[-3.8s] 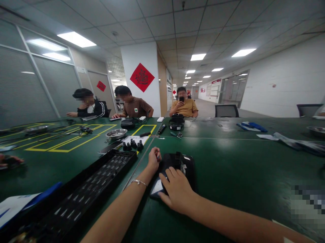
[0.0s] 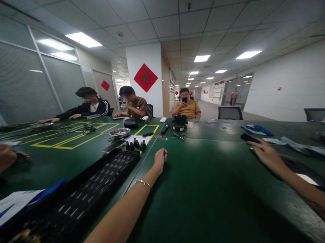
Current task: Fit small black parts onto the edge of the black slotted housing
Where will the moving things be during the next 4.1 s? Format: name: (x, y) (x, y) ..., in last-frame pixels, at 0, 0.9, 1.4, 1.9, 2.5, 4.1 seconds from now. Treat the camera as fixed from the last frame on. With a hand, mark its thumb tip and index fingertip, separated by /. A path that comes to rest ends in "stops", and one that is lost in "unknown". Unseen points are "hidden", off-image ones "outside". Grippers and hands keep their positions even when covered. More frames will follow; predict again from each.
black slotted housing panel: (300, 169) (300, 169) (270, 159) (249, 153) (204, 173) (209, 190)
small black latch block: (250, 139) (174, 177) stops
left hand: (165, 150)/(166, 153) (160, 145)/(162, 155) (158, 144)/(163, 155) (159, 144)/(164, 155) (161, 145)/(164, 154) (166, 148)/(166, 154)

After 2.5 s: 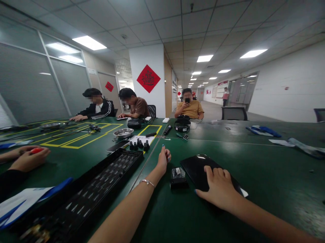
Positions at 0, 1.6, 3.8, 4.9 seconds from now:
black slotted housing panel: (209, 175) (214, 193) (214, 193) (212, 177)
small black latch block: (178, 178) (178, 178) (208, 165) (223, 165)
left hand: (164, 146)/(168, 156) (169, 149)/(169, 156) (173, 152)/(173, 159) (193, 219)/(180, 211)
right hand: (198, 191)/(204, 170) (259, 160)/(254, 165) (206, 167)/(204, 164) (223, 159)/(220, 157)

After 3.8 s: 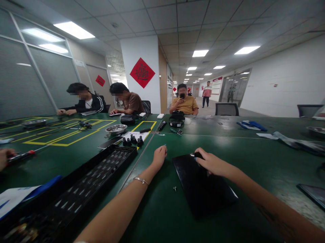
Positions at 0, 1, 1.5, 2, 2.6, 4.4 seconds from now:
black slotted housing panel: (203, 184) (202, 168) (200, 171) (199, 174) (199, 174) (189, 171)
small black latch block: (199, 157) (212, 157) (212, 166) (213, 175) (216, 178) (202, 173)
left hand: (166, 146)/(166, 153) (182, 207)/(171, 201) (183, 158)/(184, 166) (185, 161)/(186, 169) (189, 168)/(189, 168) unknown
right hand: (196, 159)/(195, 157) (213, 151)/(210, 150) unknown

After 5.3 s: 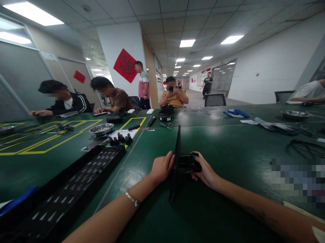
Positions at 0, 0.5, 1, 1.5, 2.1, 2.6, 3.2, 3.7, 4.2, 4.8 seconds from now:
black slotted housing panel: (176, 164) (175, 167) (179, 171) (178, 170) (178, 170) (183, 169) (181, 165) stops
small black latch block: (189, 164) (189, 166) (195, 166) (192, 166) (193, 166) (197, 166) stops
left hand: (174, 162)/(173, 161) (173, 158)/(172, 164) (175, 158)/(175, 168) (176, 160)/(175, 168) (164, 147)/(167, 158) (161, 145)/(164, 155) (165, 149)/(168, 158) (172, 154)/(172, 164) (173, 158)/(175, 163) (177, 158)/(174, 167)

